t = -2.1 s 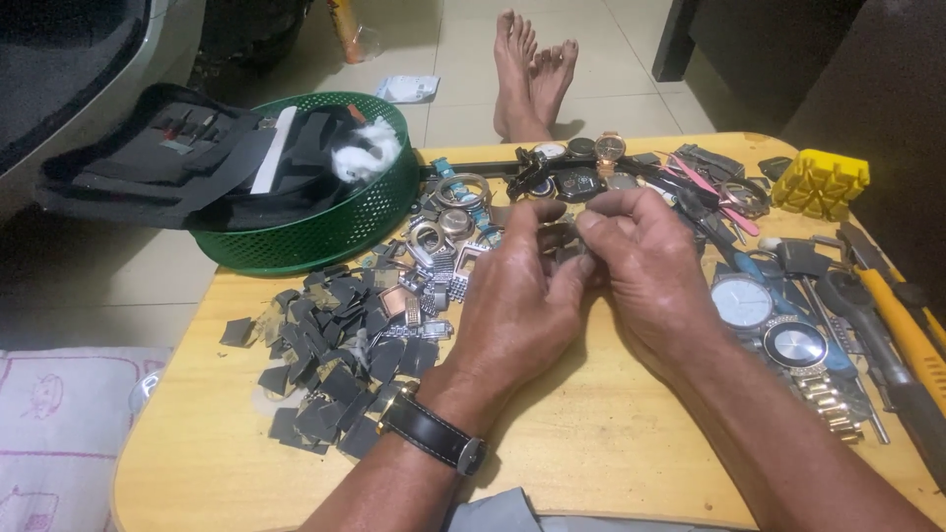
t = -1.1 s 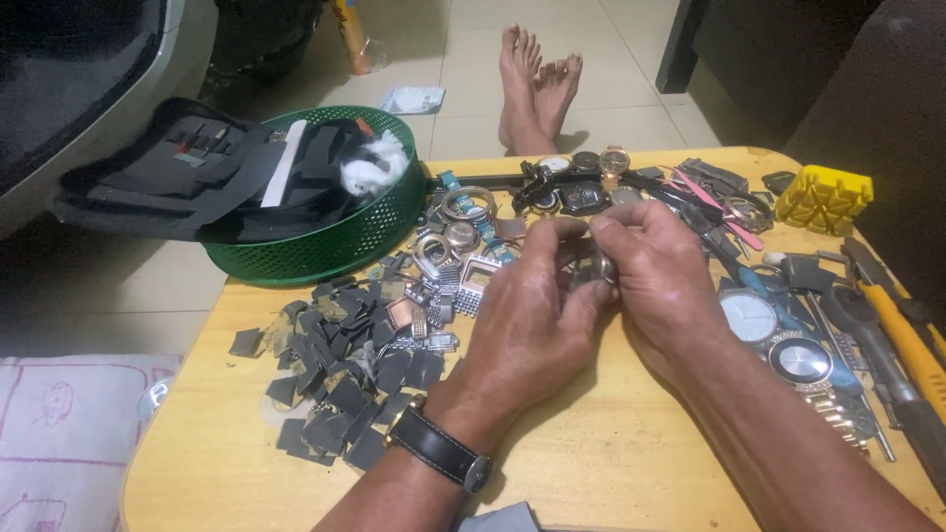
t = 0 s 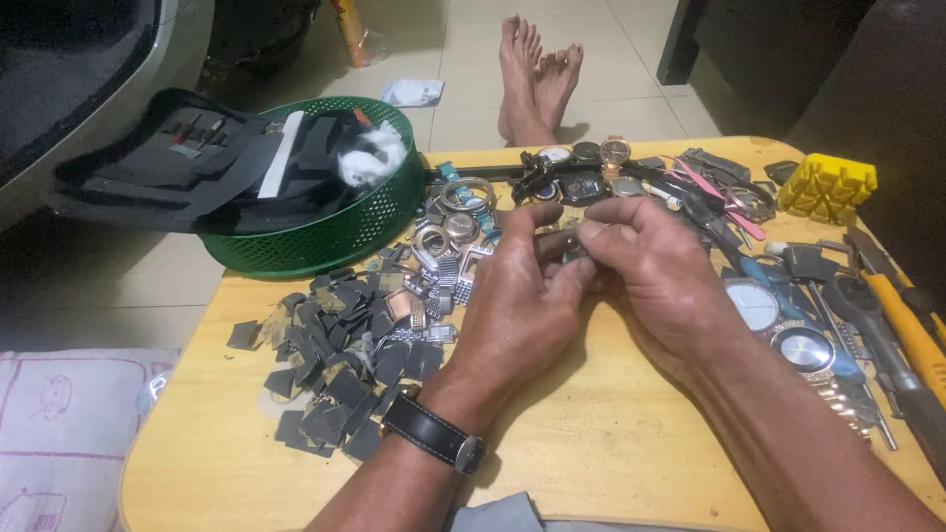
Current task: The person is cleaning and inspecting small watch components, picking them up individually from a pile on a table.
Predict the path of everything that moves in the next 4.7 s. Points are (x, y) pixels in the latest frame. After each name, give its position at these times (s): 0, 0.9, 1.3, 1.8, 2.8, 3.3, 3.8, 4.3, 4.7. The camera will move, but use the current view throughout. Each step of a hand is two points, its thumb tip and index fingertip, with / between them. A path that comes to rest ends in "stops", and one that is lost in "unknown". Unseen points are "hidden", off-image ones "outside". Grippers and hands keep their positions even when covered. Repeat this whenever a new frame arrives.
small silver metal watch case: (571, 250) (588, 258) (568, 252) (593, 260) (586, 262) (582, 264) stops
left hand: (579, 262)/(555, 203) (596, 285)/(586, 210) (577, 270)/(558, 205) (605, 284)/(592, 212) (595, 280)/(568, 197) (580, 287)/(543, 193) (575, 293)/(537, 201) (570, 290)/(534, 200) (577, 280)/(532, 194)
right hand: (578, 221)/(587, 203) (599, 214)/(588, 211) (586, 235)/(574, 213) (602, 215)/(593, 214) (594, 229)/(590, 214) (582, 232)/(575, 223) (581, 242)/(572, 231) (574, 235)/(576, 218) (579, 228)/(574, 229)

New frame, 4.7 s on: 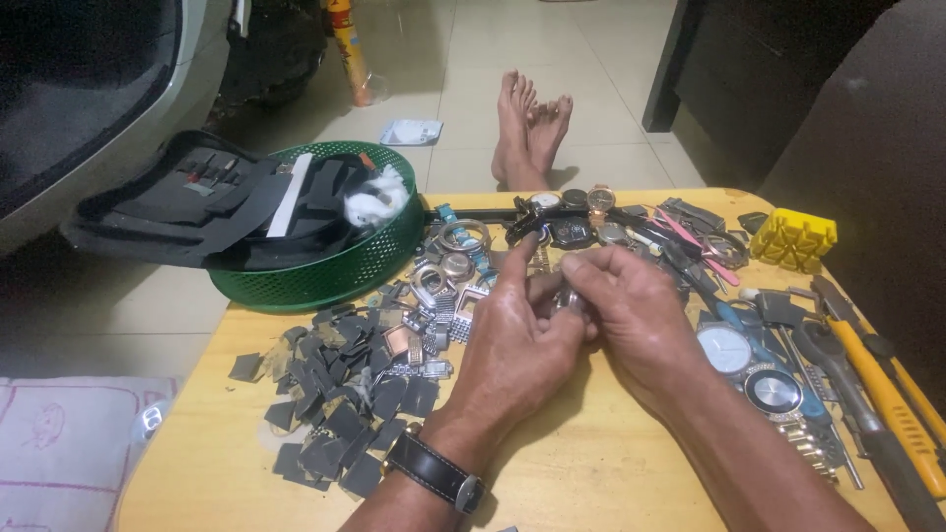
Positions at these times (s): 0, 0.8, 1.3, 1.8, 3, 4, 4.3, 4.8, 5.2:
left hand: (569, 317)/(528, 234) (577, 316)/(519, 235) (574, 323)/(534, 240) (571, 315)/(528, 238) (577, 321)/(543, 247) (577, 318)/(547, 250) (568, 315)/(531, 245) (597, 321)/(546, 246) (580, 314)/(532, 253)

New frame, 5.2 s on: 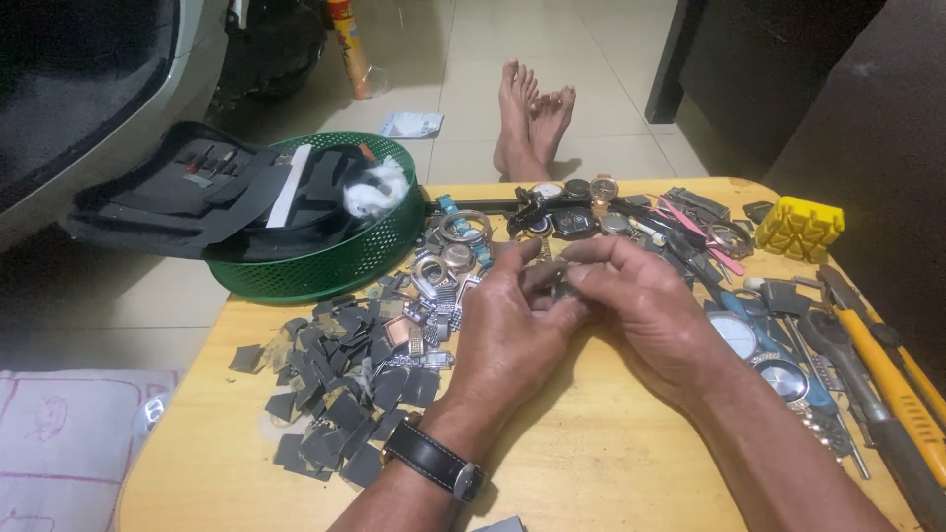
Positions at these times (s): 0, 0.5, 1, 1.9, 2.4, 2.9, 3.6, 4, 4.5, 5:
small silver metal watch case: (562, 285) (581, 290) (575, 275) (582, 273) (578, 276) (572, 269) (557, 280) (558, 284) (554, 283) (548, 284)
left hand: (581, 304)/(533, 242) (586, 310)/(556, 238) (601, 284)/(554, 248) (582, 296)/(582, 262) (574, 291)/(573, 264) (556, 278)/(574, 264) (556, 290)/(565, 275) (546, 299)/(556, 288) (544, 301)/(559, 288) (544, 292)/(560, 285)
right hand: (578, 270)/(562, 245) (583, 255)/(571, 245) (598, 253)/(591, 237) (589, 244)/(590, 241) (591, 246)/(594, 241) (597, 244)/(595, 236) (573, 256)/(573, 249) (578, 261)/(575, 256) (572, 261)/(569, 257) (568, 257)/(572, 247)

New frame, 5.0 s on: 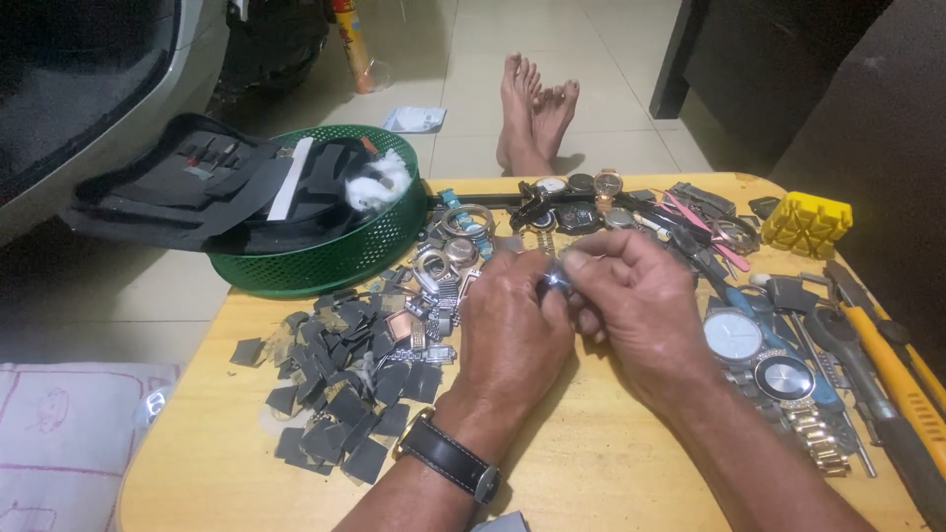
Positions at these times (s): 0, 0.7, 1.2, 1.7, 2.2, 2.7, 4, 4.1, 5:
right hand: (573, 254)/(577, 244) (573, 254)/(572, 258) (574, 263)/(569, 262) (579, 270)/(568, 262) (582, 273)/(572, 264) (578, 273)/(572, 263) (576, 263)/(578, 251) (575, 266)/(578, 253) (572, 270)/(577, 260)

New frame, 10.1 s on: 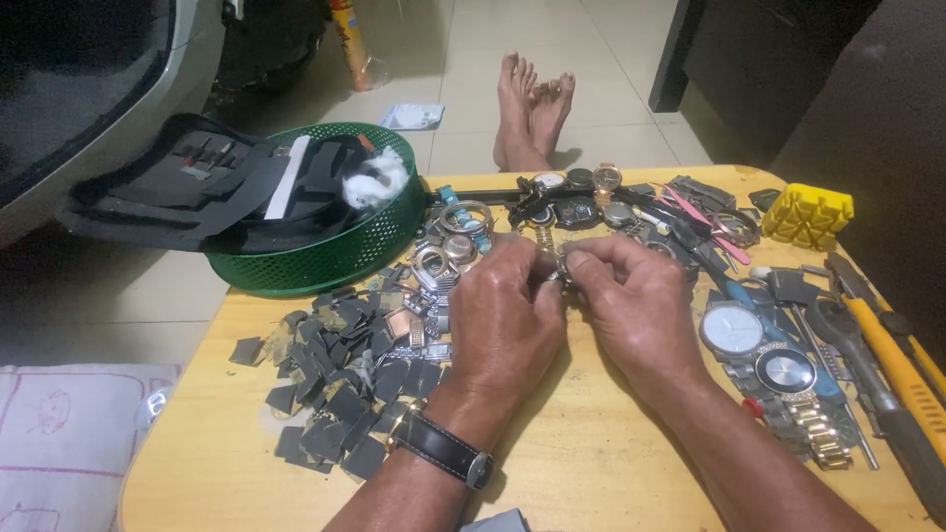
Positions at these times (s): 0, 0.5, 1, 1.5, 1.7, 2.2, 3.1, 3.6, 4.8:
right hand: (579, 265)/(569, 252) (578, 263)/(569, 252) (583, 259)/(575, 250) (578, 266)/(566, 255) (580, 267)/(567, 258) (580, 261)/(568, 253) (577, 267)/(564, 257) (577, 258)/(576, 244) (582, 261)/(591, 241)

